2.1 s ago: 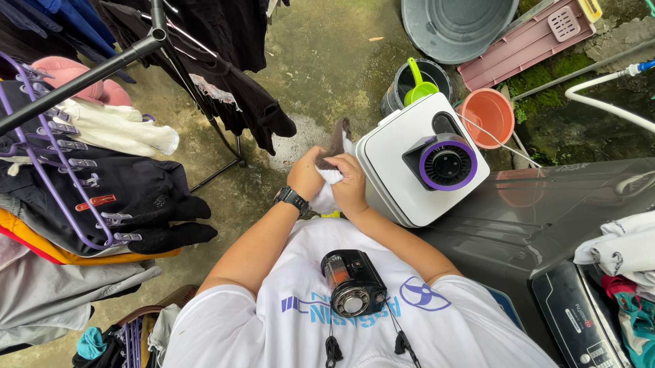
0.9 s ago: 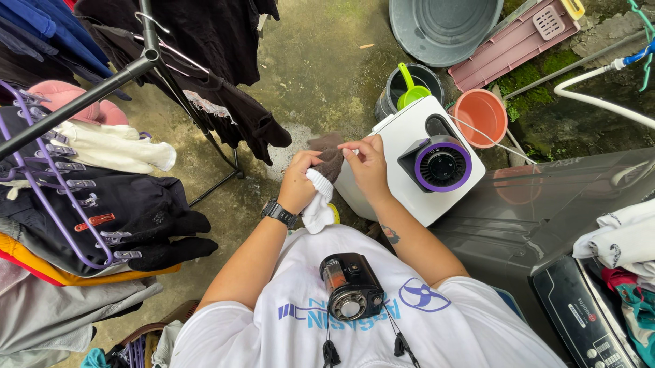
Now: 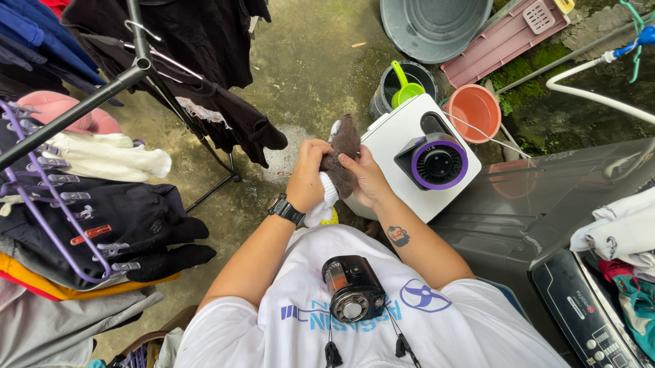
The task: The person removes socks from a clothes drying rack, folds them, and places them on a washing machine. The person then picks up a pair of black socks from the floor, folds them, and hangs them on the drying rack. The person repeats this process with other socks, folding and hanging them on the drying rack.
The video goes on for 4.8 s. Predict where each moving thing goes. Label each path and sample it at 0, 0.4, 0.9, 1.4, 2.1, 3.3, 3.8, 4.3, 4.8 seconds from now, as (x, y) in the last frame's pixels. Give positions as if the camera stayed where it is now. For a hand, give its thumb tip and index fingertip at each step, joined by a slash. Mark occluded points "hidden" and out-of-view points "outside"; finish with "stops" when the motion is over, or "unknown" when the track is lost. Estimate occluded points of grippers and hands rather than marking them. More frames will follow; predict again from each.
white and brown socks: (338, 169) (372, 153) (413, 140) (471, 190) (643, 249) outside stops
black garment with straps: hidden hidden hidden outside outside outside outside outside (625, 114)
left hand: (335, 171)/(330, 151) (331, 199)/(350, 175) (363, 200)/(365, 188) (449, 164)/(467, 167) (624, 213)/(620, 204) outside outside outside (568, 88)/(569, 68)
right hand: (344, 156)/(345, 144) (397, 123)/(399, 115) (418, 141)/(426, 128) (483, 193)/(488, 191) (611, 255)/(619, 252) outside outside outside (631, 196)/(639, 145)

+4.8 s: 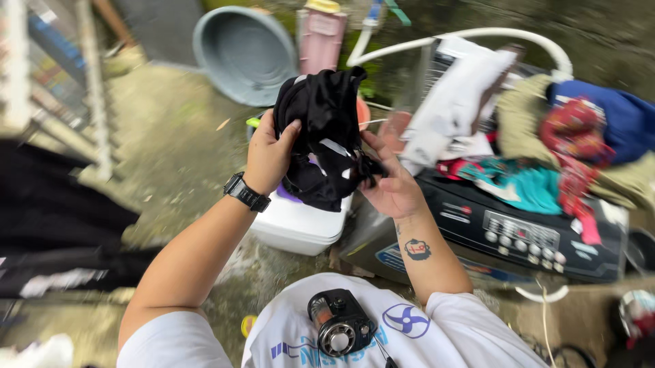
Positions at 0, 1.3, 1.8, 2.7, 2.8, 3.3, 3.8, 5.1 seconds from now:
black garment with straps: (321, 138) (154, 289) (147, 329) (161, 325) (161, 326) (174, 334) (157, 335) (177, 317)
left hand: (301, 127)/(297, 111) (159, 293)/(148, 291) (135, 314)/(143, 314) (152, 311)/(140, 311) (151, 312)/(140, 313) (179, 324)/(174, 321) (122, 365)/(122, 364) (132, 343)/(67, 351)
right hand: (381, 182)/(366, 141) (144, 240)/(139, 237) (158, 292)/(140, 287) (169, 294)/(157, 296) (170, 297)/(159, 297) (187, 317)/(183, 313) (177, 297)/(173, 294) (164, 276)/(151, 279)

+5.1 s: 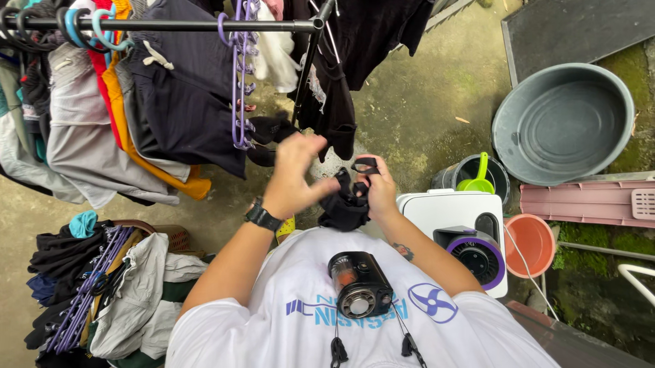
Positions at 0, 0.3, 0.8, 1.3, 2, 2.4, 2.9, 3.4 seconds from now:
black garment with straps: (346, 202) (337, 196) (315, 188) (333, 174) (325, 160) (315, 166) (280, 136) (264, 124)
purple clip hanger with socks: (242, 80) (229, 83) (229, 83) (229, 83) (229, 83) (229, 83) (229, 83) (206, 14)
left hand: (330, 185)/(315, 140) (344, 205)/(332, 169) (283, 159)/(297, 142) (320, 194)/(319, 188) (347, 189)/(316, 143) (312, 164)/(309, 145) (281, 132)/(273, 125) (257, 118)/(249, 117)
right hand: (367, 170)/(360, 159) (343, 179)/(331, 158) (324, 199)/(319, 157) (359, 164)/(360, 139) (325, 187)/(328, 148) (327, 190)/(318, 144) (266, 108)/(259, 86) (244, 83)/(241, 79)

